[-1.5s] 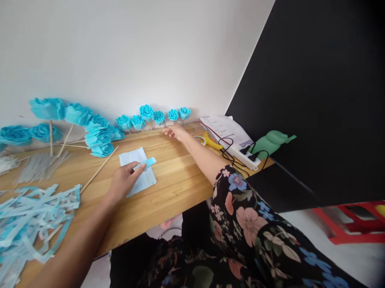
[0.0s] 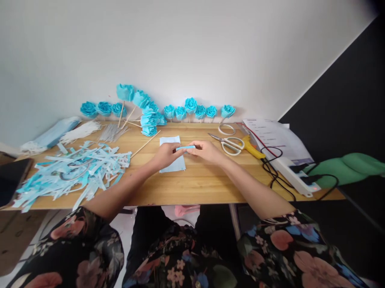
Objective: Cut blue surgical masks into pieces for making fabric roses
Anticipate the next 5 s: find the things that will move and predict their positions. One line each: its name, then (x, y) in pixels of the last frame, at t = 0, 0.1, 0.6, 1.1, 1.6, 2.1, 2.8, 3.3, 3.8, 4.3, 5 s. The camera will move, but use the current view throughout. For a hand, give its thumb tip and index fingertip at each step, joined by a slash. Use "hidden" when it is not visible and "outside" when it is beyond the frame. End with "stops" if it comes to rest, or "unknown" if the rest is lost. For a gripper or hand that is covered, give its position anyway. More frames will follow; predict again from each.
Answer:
small stack of blue mask pieces: (186, 148) (188, 146) (189, 145) (189, 148) (189, 148) (193, 145) (193, 150) (185, 143) (188, 148) (199, 145) (197, 152)
left hand: (186, 149)/(180, 155) (187, 147)/(182, 153) (188, 144)/(178, 151) (187, 145)/(187, 143) (186, 146)/(187, 145) (185, 139)/(187, 143) (188, 149)/(188, 145) (183, 143)/(181, 145) unknown
right hand: (186, 150)/(185, 151) (188, 148)/(189, 150) (190, 145)/(189, 147) (192, 144)/(190, 144) (195, 139)/(190, 146) (195, 140)/(197, 149) (193, 142)/(196, 152) (194, 143)/(190, 149) (190, 149)/(190, 151) (201, 142)/(200, 143) (199, 149)/(195, 144)

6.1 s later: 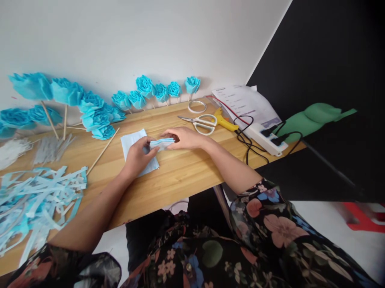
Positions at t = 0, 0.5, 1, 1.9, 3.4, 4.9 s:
small stack of blue mask pieces: (162, 143) (161, 145) (162, 144) (161, 145) (158, 140) (168, 131)
left hand: (158, 147)/(156, 143) (157, 148)/(156, 143) (158, 148)/(157, 142) (155, 145)/(150, 151) (150, 138)/(156, 144) (139, 133)/(144, 126)
right hand: (169, 148)/(160, 137) (166, 145)/(162, 140) (168, 144)/(164, 140) (166, 143)/(167, 142) (160, 136)/(164, 137) (173, 131)/(171, 132)

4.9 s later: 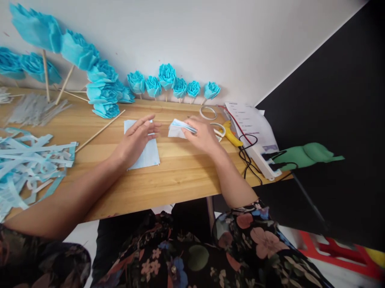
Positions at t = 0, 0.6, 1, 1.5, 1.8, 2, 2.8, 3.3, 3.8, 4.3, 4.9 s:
small stack of blue mask pieces: (179, 129) (170, 130) (167, 134) (164, 136) (164, 138) (164, 138) (165, 134) (165, 134) (167, 137) (170, 134) (174, 130)
left hand: (152, 122)/(157, 116) (168, 138)/(169, 126) (163, 137)/(159, 139) (165, 137)/(161, 135) (164, 136)/(158, 137) (163, 133)/(157, 136) (163, 130)/(157, 132) (165, 132)/(162, 136) (162, 133)/(161, 135) (166, 138)/(164, 131) (164, 135)/(163, 134)
right hand: (184, 130)/(182, 130) (172, 130)/(170, 128) (168, 138)/(168, 134) (166, 140)/(165, 133) (166, 138)/(167, 136) (166, 139)/(167, 137) (166, 137)/(172, 139) (167, 137)/(172, 139) (170, 134)/(171, 136) (171, 134)/(174, 136) (176, 133)/(174, 130)

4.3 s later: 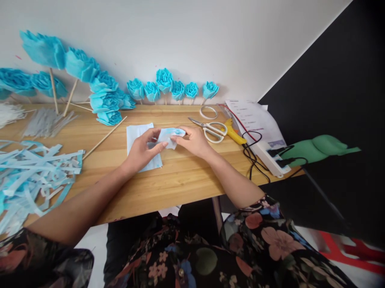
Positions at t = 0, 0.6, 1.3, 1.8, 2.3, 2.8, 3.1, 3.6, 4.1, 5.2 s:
small stack of blue mask pieces: (170, 137) (174, 132) (169, 135) (169, 143) (174, 141) (173, 135) (175, 122) (174, 130) stops
left hand: (166, 141)/(164, 134) (164, 138)/(163, 137) (168, 142)/(163, 140) (165, 141)/(163, 139) (164, 140)/(166, 134) (172, 135)/(177, 126) (178, 122)/(175, 122) (174, 134)/(171, 124) (170, 132)/(172, 120) (172, 131)/(170, 136)
right hand: (171, 137)/(174, 139) (176, 135)/(174, 133) (168, 138)/(168, 136) (173, 137)/(168, 132) (182, 139)/(173, 130) (175, 132)/(170, 124) (177, 130)/(180, 104) (177, 135)/(174, 127) (177, 133)/(175, 130) (177, 133)/(172, 125)

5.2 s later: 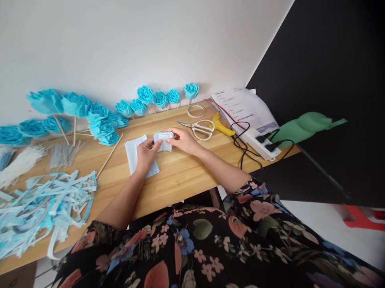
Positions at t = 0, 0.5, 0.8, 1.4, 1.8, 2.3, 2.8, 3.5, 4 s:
small stack of blue mask pieces: (164, 141) (169, 149) (165, 140) (164, 141) (166, 150) (166, 149) (163, 141) (163, 141) (165, 137)
left hand: (162, 140)/(162, 144) (168, 146)/(166, 148) (166, 143)/(163, 144) (160, 139)/(156, 148) (154, 138)/(157, 147) (161, 143)/(163, 139) (162, 140)/(161, 139) (160, 148)/(158, 129) (162, 140)/(162, 142)
right hand: (167, 141)/(162, 134) (164, 141)/(166, 142) (167, 132)/(170, 133) (170, 135)/(172, 138) (173, 143)/(172, 145) (170, 142)/(169, 143) (163, 148)/(157, 128) (166, 144)/(164, 139) (165, 142)/(164, 136)

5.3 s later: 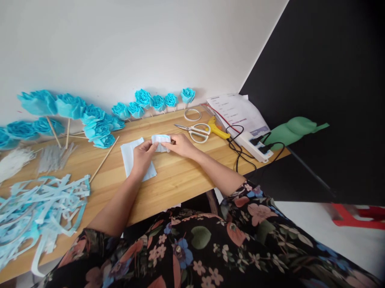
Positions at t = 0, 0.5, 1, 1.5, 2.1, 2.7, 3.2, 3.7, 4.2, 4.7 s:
small stack of blue mask pieces: (161, 142) (161, 144) (159, 142) (156, 147) (157, 148) (157, 148) (164, 152) (163, 149) stops
left hand: (160, 142)/(160, 144) (157, 142)/(157, 144) (153, 142)/(153, 140) (149, 143)/(149, 145) (150, 144)/(150, 145) (150, 144)/(150, 146) (159, 148)/(159, 152) (164, 144)/(158, 153) (164, 145)/(160, 155) (160, 143)/(157, 154)
right hand: (162, 144)/(165, 146) (164, 141)/(164, 142) (165, 139)/(162, 138) (167, 143)/(161, 144) (167, 144)/(162, 144) (167, 143)/(162, 145) (162, 145)/(165, 150) (164, 142)/(163, 146) (163, 145)/(166, 150) (163, 143)/(164, 146)

